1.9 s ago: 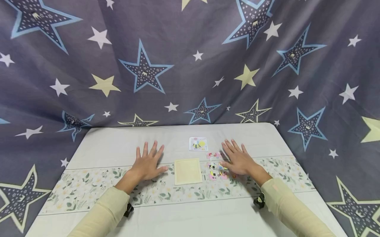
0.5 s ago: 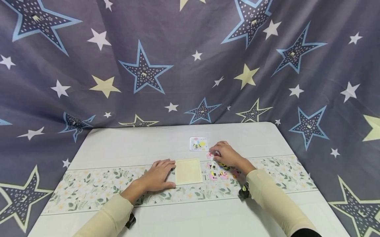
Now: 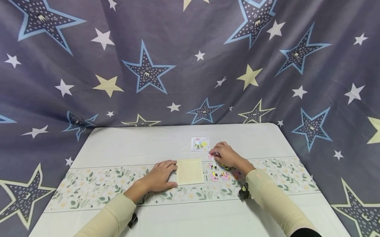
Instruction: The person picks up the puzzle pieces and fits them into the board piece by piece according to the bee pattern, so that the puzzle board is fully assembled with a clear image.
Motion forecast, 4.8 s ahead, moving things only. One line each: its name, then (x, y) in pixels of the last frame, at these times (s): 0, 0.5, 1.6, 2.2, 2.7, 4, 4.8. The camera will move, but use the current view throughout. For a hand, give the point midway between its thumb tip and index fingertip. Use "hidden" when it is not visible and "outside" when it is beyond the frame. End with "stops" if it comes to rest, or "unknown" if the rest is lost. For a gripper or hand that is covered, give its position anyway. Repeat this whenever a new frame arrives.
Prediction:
pink corner puzzle piece: (212, 156) (212, 157) (197, 162) (187, 165) (182, 165) stops
right hand: (207, 155) (207, 155) (193, 161) (183, 163) (179, 164) (193, 155) (214, 153)

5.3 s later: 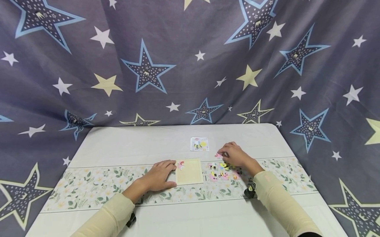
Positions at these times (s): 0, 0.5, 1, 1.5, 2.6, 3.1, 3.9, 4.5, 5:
pink flower edge puzzle piece: (220, 155) (220, 155) (216, 156) (209, 158) (192, 163) (188, 164) stops
right hand: (215, 155) (216, 155) (212, 154) (205, 156) (189, 162) (184, 164) (183, 164) (193, 160) (204, 156)

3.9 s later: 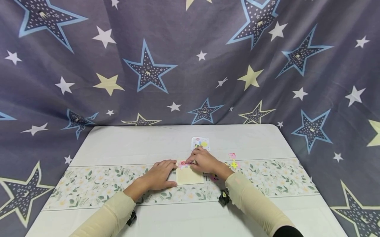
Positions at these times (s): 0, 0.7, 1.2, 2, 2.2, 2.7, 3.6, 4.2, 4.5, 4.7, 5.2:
pink flower corner puzzle piece: (233, 156) (233, 156) (233, 156) (233, 156) (233, 156) (233, 156) (226, 156) (214, 159) (207, 161) (204, 162) (197, 164)
right hand: (184, 163) (194, 160) (204, 156) (224, 153) (226, 154) (226, 155) (220, 154) (208, 157) (201, 160) (199, 161) (192, 162)

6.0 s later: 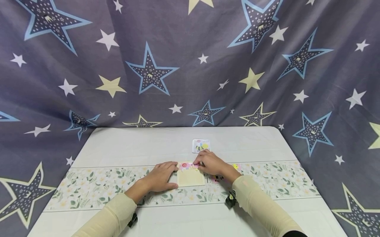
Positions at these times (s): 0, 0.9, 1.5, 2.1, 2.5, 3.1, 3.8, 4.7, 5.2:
bee tail puzzle piece: (215, 169) (215, 169) (215, 169) (215, 169) (214, 168) (212, 167) (206, 168) (190, 172) (184, 174)
right hand: (191, 165) (198, 162) (204, 163) (208, 168) (208, 167) (206, 166) (199, 166) (186, 170) (180, 173)

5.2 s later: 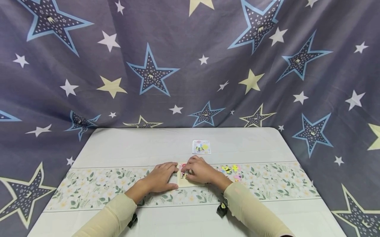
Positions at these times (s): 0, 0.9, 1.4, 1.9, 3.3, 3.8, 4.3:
right hand: (180, 173) (179, 174) (187, 169) (196, 164) (217, 163) (221, 169) (220, 169)

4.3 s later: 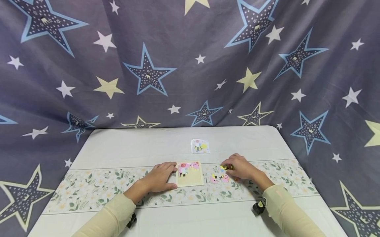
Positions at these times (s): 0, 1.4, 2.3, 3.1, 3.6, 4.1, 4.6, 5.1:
striped bee body puzzle piece: (224, 167) (210, 170) (203, 174) (204, 174) (196, 174) (188, 173) stops
right hand: (219, 168) (205, 169) (196, 171) (197, 172) (192, 169) (187, 169) (186, 171) (184, 172)

